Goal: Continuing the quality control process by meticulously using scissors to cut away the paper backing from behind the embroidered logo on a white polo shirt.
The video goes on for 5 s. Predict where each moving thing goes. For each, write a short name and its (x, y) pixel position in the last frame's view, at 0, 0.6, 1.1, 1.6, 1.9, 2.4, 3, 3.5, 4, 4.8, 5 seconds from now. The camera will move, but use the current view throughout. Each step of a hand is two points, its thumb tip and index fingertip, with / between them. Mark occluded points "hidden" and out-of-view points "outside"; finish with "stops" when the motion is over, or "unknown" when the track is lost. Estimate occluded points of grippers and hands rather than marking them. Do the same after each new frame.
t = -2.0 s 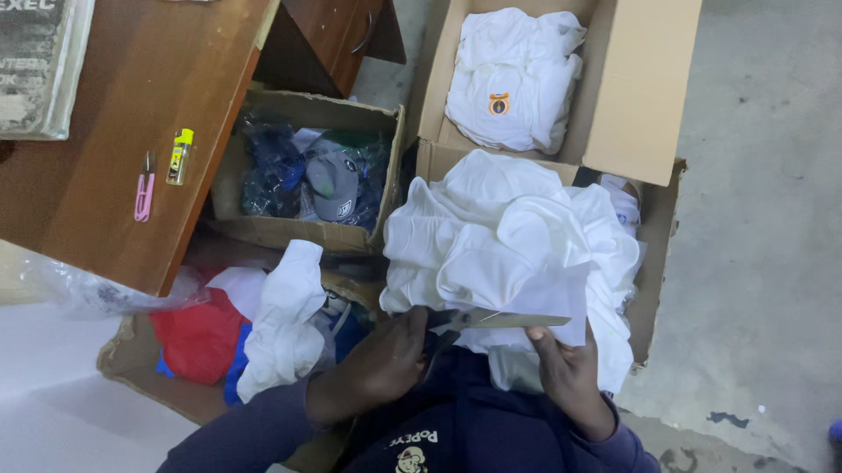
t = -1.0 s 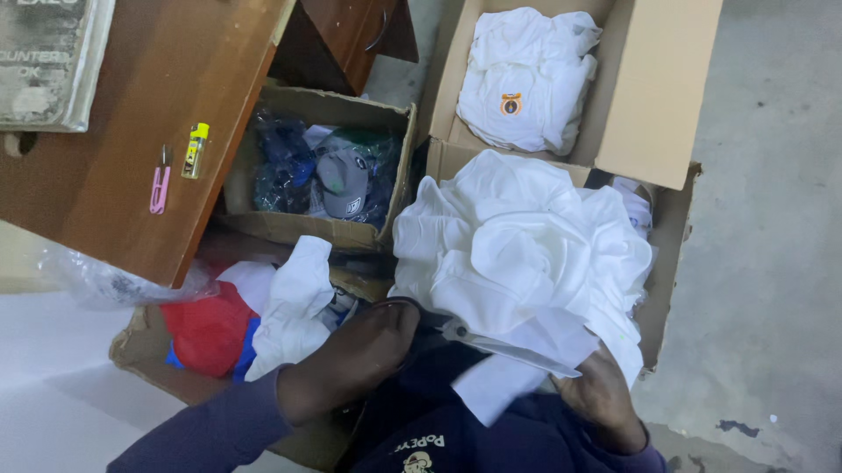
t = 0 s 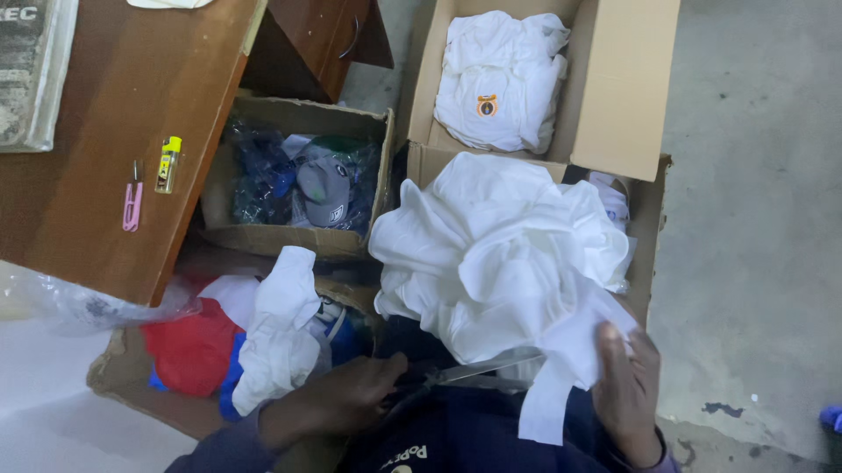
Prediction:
large black-handled scissors: (434, 377) (460, 354) (467, 355) (457, 340) (453, 351) (420, 348) (457, 346) (464, 341) (455, 345) stops
white embroidered polo shirt: (516, 263) (502, 261) (494, 259) (496, 258) (504, 264) (551, 237) (521, 243) (519, 244) (520, 247) (513, 251) (510, 250)
white paper backing piece: (568, 352) (532, 372) (515, 385) (519, 385) (535, 389) (565, 350) (535, 348) (528, 357) (522, 360) (501, 373) (507, 369)
left hand: (400, 412)/(402, 386) (419, 389)/(416, 372) (431, 390)/(432, 357) (410, 368)/(412, 346) (391, 361)/(401, 355) (386, 383)/(384, 362) (420, 388)/(417, 361) (442, 374)/(427, 354) (430, 379)/(416, 358) (438, 381)/(427, 356) (412, 380)/(413, 365)
right hand: (598, 342)/(609, 325) (556, 351)/(555, 326) (537, 358)/(508, 337) (529, 337)/(516, 323) (566, 296)/(490, 317) (562, 302)/(588, 336) (526, 328)/(555, 364) (528, 339)/(512, 340) (525, 339)/(507, 349) (501, 352)/(486, 343) (504, 343)/(518, 373)

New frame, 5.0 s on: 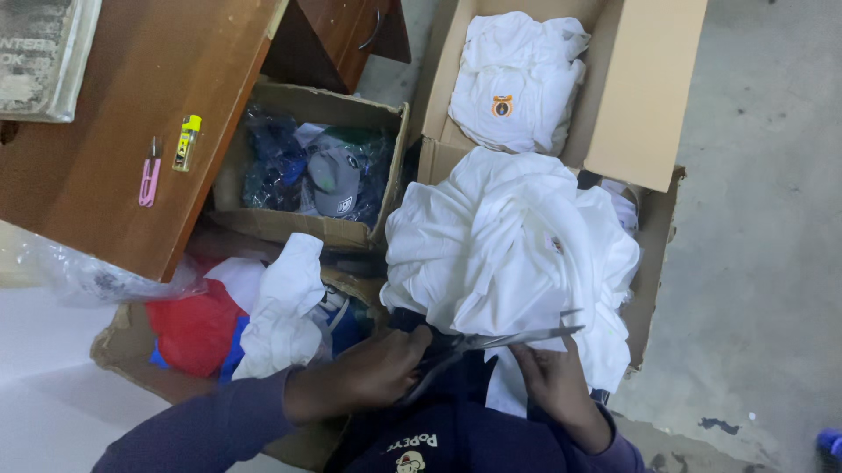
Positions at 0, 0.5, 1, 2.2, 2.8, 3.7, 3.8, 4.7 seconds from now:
large black-handled scissors: (466, 343) (452, 346) (439, 354) (503, 272) (223, 320) (418, 251) (417, 248) (475, 254)
white embroidered polo shirt: (524, 250) (520, 253) (523, 258) (504, 227) (301, 285) (292, 325) stops
white embroidered polo shirt: hidden hidden hidden hidden (516, 274) (516, 274) (516, 274) (532, 255)
white paper backing piece: (513, 368) (532, 363) (530, 372) (499, 375) (608, 356) (642, 295) hidden hidden
left hand: (418, 373)/(420, 357) (397, 347)/(400, 346) (388, 384)/(399, 362) (504, 316)/(484, 258) (222, 376)/(211, 322) (426, 292)/(415, 281) (429, 290)/(416, 278) (494, 309)/(483, 291)
right hand: (512, 342)/(524, 373) (546, 369)/(532, 341) (515, 359)/(524, 311) (488, 363)/(485, 358) (612, 334)/(605, 335) (638, 286)/(638, 288) (631, 284)/(634, 280) (475, 362)/(472, 341)

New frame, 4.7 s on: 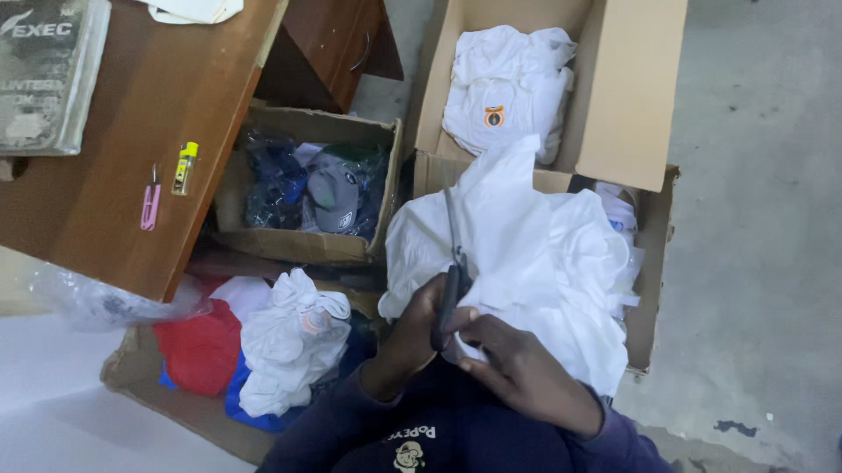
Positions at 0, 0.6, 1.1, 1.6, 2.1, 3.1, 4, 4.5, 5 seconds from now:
large black-handled scissors: (458, 258) (441, 231) (384, 221) (416, 227) (393, 243) (391, 209) (479, 251) (505, 311) (518, 322)
white embroidered polo shirt: (513, 256) (496, 279) (477, 279) (488, 258) (504, 260) (476, 247) (525, 246) (545, 212) (551, 214)
white paper backing piece: hidden hidden (444, 328) (491, 259) (511, 270) (446, 248) (561, 266) (625, 241) (628, 228)
left hand: (479, 310)/(468, 293) (467, 324)/(472, 264) (426, 267)/(426, 244) (473, 306)/(478, 297) (435, 293)/(431, 278) (412, 267)/(433, 244) (510, 301)/(490, 271) (486, 354)/(477, 348) (497, 373)/(495, 357)
right hand: (459, 362)/(457, 342) (478, 327)/(468, 331) (485, 306)/(495, 309) (509, 257)/(498, 238) (554, 286)/(562, 257) (496, 269)/(466, 255) (580, 282)/(603, 329) (636, 236)/(611, 233) (649, 223)/(623, 230)

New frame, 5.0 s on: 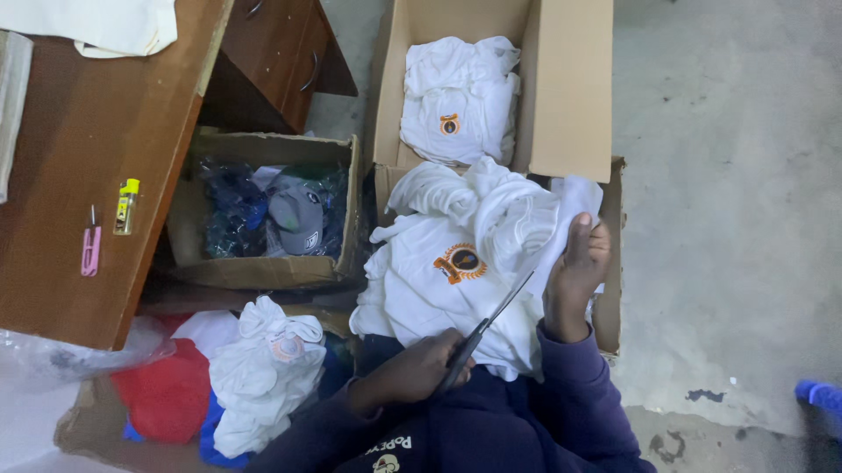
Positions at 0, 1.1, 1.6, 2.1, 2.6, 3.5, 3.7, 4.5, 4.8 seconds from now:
large black-handled scissors: (484, 325) (494, 315) (452, 314) (448, 338) (471, 327) (434, 345) (444, 345) (449, 339) (438, 349)
white embroidered polo shirt: (500, 217) (490, 230) (498, 233) (497, 230) (492, 234) (502, 236) (499, 236) (490, 250) (489, 250)
white paper backing piece: (572, 223) (553, 267) (544, 282) (552, 285) (533, 318) (561, 309) (554, 312) (544, 337) (545, 340)
left hand: (468, 378)/(466, 362) (492, 370)/(478, 343) (405, 340)/(408, 330) (435, 375)/(420, 353) (439, 366)/(435, 343) (396, 377)/(396, 354) (418, 383)/(413, 360) (397, 361)/(403, 351) (377, 366)/(386, 353)
right hand: (590, 216)/(568, 226) (533, 301)/(523, 302) (610, 286)/(533, 257) (541, 296)/(536, 293) (521, 321)/(523, 308) (552, 311)/(553, 300) (532, 323)/(534, 310) (548, 358)/(525, 347) (536, 325)/(528, 328)

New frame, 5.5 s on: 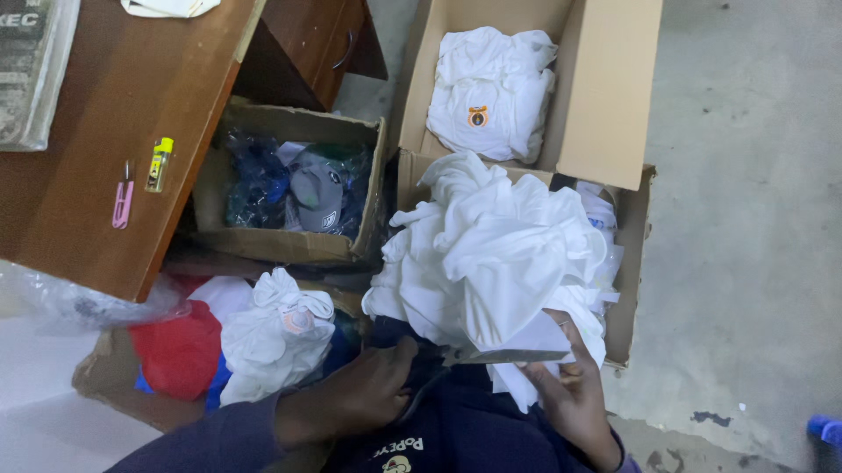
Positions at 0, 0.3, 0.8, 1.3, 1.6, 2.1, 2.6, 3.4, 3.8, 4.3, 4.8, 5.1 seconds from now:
large black-handled scissors: (455, 356) (456, 356) (446, 341) (422, 352) (426, 354) (444, 357) (444, 273) (99, 350) (250, 264) (325, 241) (422, 252) (428, 232)
white embroidered polo shirt: (507, 250) (501, 248) (498, 253) (499, 257) (485, 258) (476, 263) (479, 261) (234, 336) (280, 340) stops
white embroidered polo shirt: (418, 279) (418, 279) (418, 279) (418, 279) (418, 279) (418, 279) (418, 279) (418, 279) (418, 279) (418, 279) (418, 279) (515, 252)
white paper backing piece: (529, 357) (523, 363) (526, 374) (539, 376) (512, 381) (501, 386) (505, 382) (623, 293) hidden hidden hidden hidden
left hand: (412, 391)/(411, 370) (404, 394)/(408, 374) (383, 342)/(395, 342) (372, 382)/(378, 355) (370, 384)/(377, 362) (393, 387)/(395, 368) (437, 312)/(417, 288) (131, 377)/(91, 382) (276, 304)/(266, 299) (343, 290)/(335, 274) (434, 302)/(424, 288) (452, 275)/(441, 267)
right hand: (522, 352)/(528, 315) (513, 359)/(522, 328) (560, 321)/(509, 318) (523, 355)/(527, 350) (497, 363)/(505, 345) (487, 367)/(498, 342) (491, 365)/(493, 358) (617, 302)/(615, 285) (615, 300)/(616, 289) (640, 287)/(628, 291) (567, 248)/(569, 245) (497, 279)/(496, 269)

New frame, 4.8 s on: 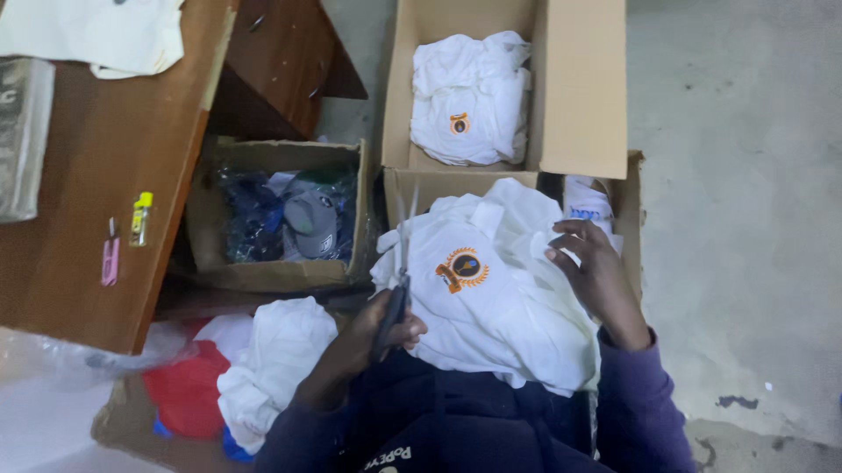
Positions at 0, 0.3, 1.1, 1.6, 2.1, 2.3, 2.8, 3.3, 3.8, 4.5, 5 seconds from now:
large black-handled scissors: (403, 276) (406, 256) (261, 249) (402, 278) (390, 284) (389, 284) (348, 282) (401, 306) (340, 245) (401, 244) (378, 228)
white embroidered polo shirt: (487, 282) (470, 283) (458, 280) (479, 280) (478, 294) (482, 294) (471, 300) (484, 296) (482, 292) (492, 289) (479, 294)
left hand: (420, 324)/(410, 310) (433, 296)/(423, 289) (346, 278)/(335, 255) (449, 337)/(447, 292) (428, 346)/(429, 289) (424, 350)/(418, 294) (392, 345)/(393, 274) (424, 389)/(425, 314) (377, 268)/(350, 255) (448, 292)/(435, 275) (417, 288)/(422, 262)
right hand: (547, 254)/(550, 250) (481, 293)/(479, 283) (474, 309)/(479, 304) (442, 363)/(428, 335) (447, 358)/(436, 332) (461, 332)/(471, 343) (495, 285)/(482, 295) (442, 340)/(450, 309) (490, 262)/(502, 273) (510, 228)/(501, 232) (503, 285)/(476, 283)

